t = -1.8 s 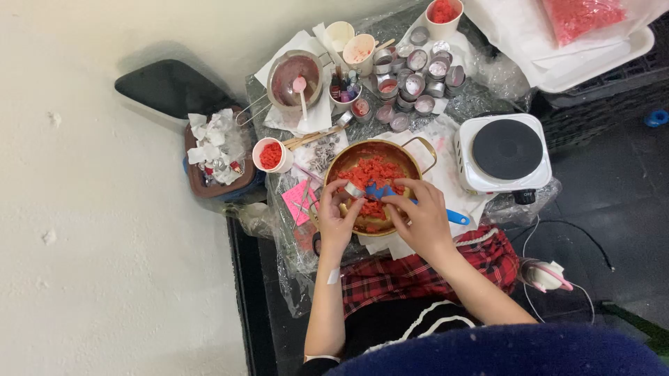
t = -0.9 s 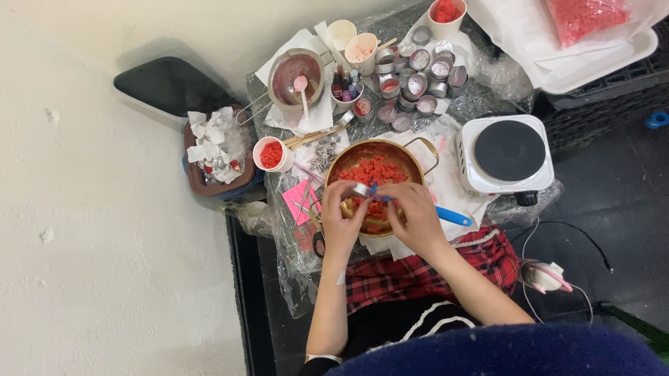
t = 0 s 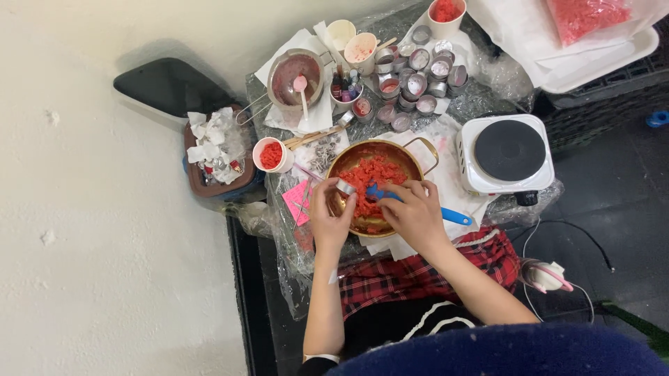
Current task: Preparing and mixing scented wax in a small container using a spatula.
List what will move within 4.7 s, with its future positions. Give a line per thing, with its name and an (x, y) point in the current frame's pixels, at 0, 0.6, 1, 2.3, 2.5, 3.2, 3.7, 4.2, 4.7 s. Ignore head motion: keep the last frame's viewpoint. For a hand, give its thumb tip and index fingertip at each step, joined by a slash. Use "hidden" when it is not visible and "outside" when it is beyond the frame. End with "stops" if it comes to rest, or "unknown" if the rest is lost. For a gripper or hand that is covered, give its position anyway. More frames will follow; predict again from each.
blue silicone spatula: (418, 205) (418, 205) (419, 198) (435, 196) (435, 196) (438, 198) (441, 183) (411, 191) (439, 185)
small aluminum tealight cup: (345, 188) (351, 134) (372, 126) stops
small aluminum tealight cup: (346, 118) (346, 118) hidden (327, 127) (337, 125) (334, 132) (330, 189) (324, 195) (346, 197)
left hand: (354, 196)/(337, 182) (357, 140)/(337, 116) (381, 130)/(356, 109) (331, 139)/(322, 136) (345, 135)/(331, 124) (346, 136)/(326, 121) (341, 195)/(323, 180) (336, 199)/(317, 184) (357, 206)/(340, 187)
right hand: (386, 210)/(384, 205) (429, 231)/(434, 204) (438, 208)/(445, 194) (460, 195)/(453, 191) (460, 195)/(452, 190) (462, 198)/(457, 193) (466, 183)/(463, 178) (442, 184)/(436, 181) (480, 187)/(474, 181)

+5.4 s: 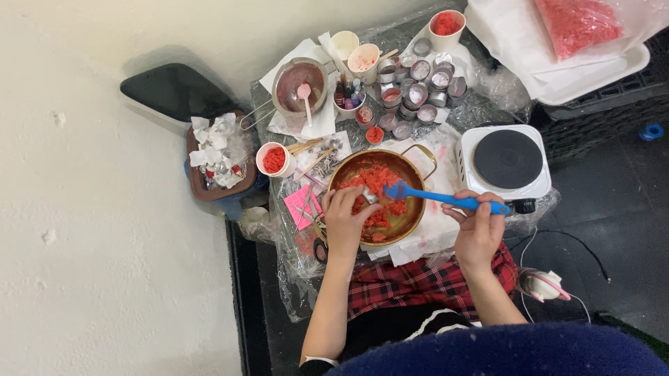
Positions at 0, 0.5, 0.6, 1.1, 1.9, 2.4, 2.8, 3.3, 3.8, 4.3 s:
blue silicone spatula: (446, 198) (461, 195) (455, 199) (427, 212) (441, 209) (440, 206) (446, 212) (439, 210) (441, 208) (421, 210)
left hand: (379, 208)/(362, 191) (360, 202)/(353, 185) (359, 200)/(354, 180) (373, 204)/(357, 189) (374, 206)/(357, 187) (370, 204)/(357, 186) (366, 199)/(354, 183) (361, 200)/(350, 182) (363, 199)/(369, 194) (353, 197)/(348, 181)
right hand: (487, 203)/(480, 198) (505, 206)/(496, 199) (506, 212)/(491, 207) (482, 231)/(462, 237) (498, 218)/(479, 224) (498, 212)/(477, 219) (505, 209)/(488, 223) (493, 220)/(478, 231) (495, 224)/(480, 233) (440, 214)/(430, 213)

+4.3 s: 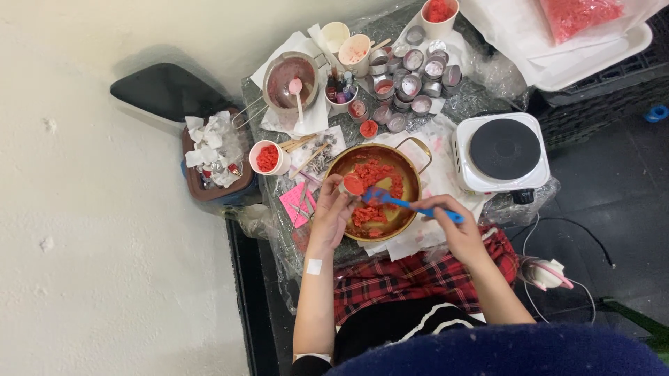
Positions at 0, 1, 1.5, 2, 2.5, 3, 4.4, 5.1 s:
blue silicone spatula: (414, 206) (410, 200) (410, 200) (410, 200) (406, 178) (412, 181) stops
small aluminum tealight cup: (352, 186) (358, 195) (354, 195) (339, 192) (294, 201) (288, 203) (355, 188) (342, 192)
flat wooden stick: (310, 158) (310, 158) (310, 158) (310, 158) (310, 158) hidden (377, 194) (382, 198)
left hand: (346, 194)/(340, 178) (370, 208)/(342, 192) (363, 206)/(337, 186) (346, 204)/(319, 181) (304, 211)/(282, 198) (289, 212)/(280, 196) (357, 200)/(347, 177) (341, 204)/(328, 181)
right hand: (434, 209)/(424, 208) (375, 213)/(374, 205) (381, 212)/(382, 204) (413, 200)/(421, 185) (425, 182)/(444, 153) (309, 165)/(304, 163) (386, 198)/(381, 191) (394, 203)/(392, 198)

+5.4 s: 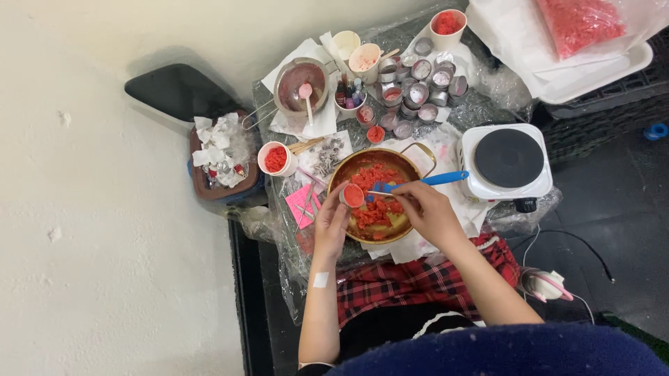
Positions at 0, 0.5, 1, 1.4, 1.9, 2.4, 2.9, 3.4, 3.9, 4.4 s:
small aluminum tealight cup: (352, 195) (359, 202) (357, 195) (358, 195) (354, 198) (356, 201) (360, 200) (345, 161) (366, 141) (364, 141)
flat wooden stick: (387, 194) (379, 188) (382, 199) (387, 214) (396, 201) (391, 193) (382, 206) (392, 206) (394, 206) (410, 201)
left hand: (344, 204)/(344, 184) (341, 197)/(359, 190) (348, 198)/(354, 185) (359, 203)/(352, 183) (351, 206)/(345, 188) (353, 212)/(348, 191) (360, 217)/(349, 194) (353, 175)/(330, 142) (372, 151)/(354, 135) (371, 124)/(363, 121)
right hand: (400, 201)/(397, 191) (402, 189)/(392, 183) (396, 202)/(391, 194) (390, 214)/(385, 210) (400, 203)/(395, 198) (406, 200)/(401, 190) (394, 209)/(391, 200) (403, 211)/(400, 203) (406, 213)/(403, 203) (421, 208)/(423, 196)

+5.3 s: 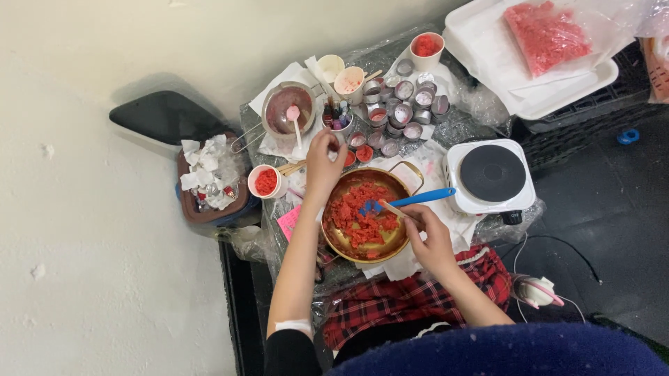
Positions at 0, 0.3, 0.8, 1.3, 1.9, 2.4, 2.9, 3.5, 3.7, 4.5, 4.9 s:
blue silicone spatula: (409, 201) (409, 201) (409, 201) (409, 201) (409, 201) (401, 201) (382, 211) (419, 206) (419, 211) (431, 210) (406, 220)
aluminum tealight cup with red residue: (333, 154) (325, 210) (331, 233) (328, 236) (282, 224) (289, 228) (308, 221) (332, 225) (344, 218) (344, 215) (340, 210)
flat wooden stick: (395, 211) (389, 210) (356, 230) (368, 208) (284, 222) (288, 216) stops
left hand: (345, 145)/(334, 145) (341, 211)/(323, 197) (347, 235)/(332, 214) (342, 236)/(327, 214) (289, 222)/(288, 210) (307, 223)/(298, 205) (322, 221)/(307, 203) (351, 228)/(329, 210) (361, 223)/(344, 204) (343, 219)/(341, 203) (335, 211)/(335, 197)
right hand: (406, 220)/(404, 209) (402, 218)/(400, 209) (378, 231)/(371, 224) (387, 214)/(388, 207) (431, 214)/(455, 206) (426, 193)/(423, 185) (401, 206)/(397, 202) (452, 206)/(447, 199) (452, 213)/(448, 207) (473, 217)/(465, 210) (443, 238)/(433, 233)

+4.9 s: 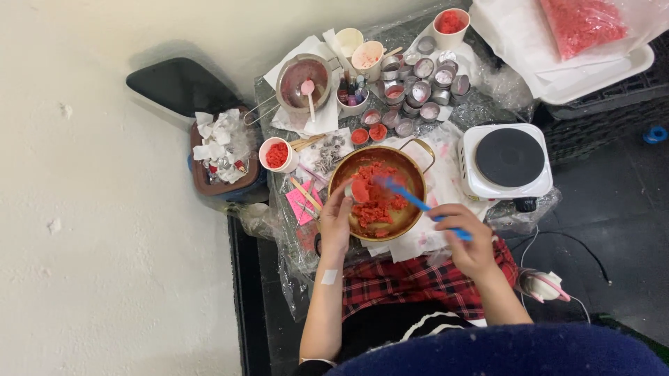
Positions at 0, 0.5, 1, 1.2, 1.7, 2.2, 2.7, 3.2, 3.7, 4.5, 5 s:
blue silicone spatula: (422, 206) (437, 199) (435, 209) (423, 191) (395, 198) stops
aluminum tealight cup with red residue: (356, 191) (352, 196) (346, 192) (343, 191) (312, 193) (291, 201) (339, 195) (376, 198) (375, 192) (367, 198) (369, 206)
flat wooden stick: (306, 194) (306, 194) (306, 194) (306, 194) (306, 194) (341, 186) (377, 177) (399, 199) (396, 204) (393, 198) (389, 196)
left hand: (349, 196)/(350, 182) (354, 211)/(343, 188) (350, 206)/(339, 188) (346, 204)/(333, 184) (317, 203)/(306, 187) (283, 209)/(284, 195) (342, 209)/(329, 187) (378, 212)/(370, 191) (377, 205)/(369, 192) (356, 205)/(359, 189) (354, 202)/(366, 197)
right hand: (460, 226)/(450, 221) (495, 218)/(476, 214) (494, 222)/(477, 228) (464, 196)/(453, 202) (385, 205)/(380, 197) (309, 203)/(307, 188) (387, 187)/(387, 178) (410, 205)/(407, 195) (406, 212)/(403, 204) (406, 203)/(403, 194) (403, 199)/(399, 192)

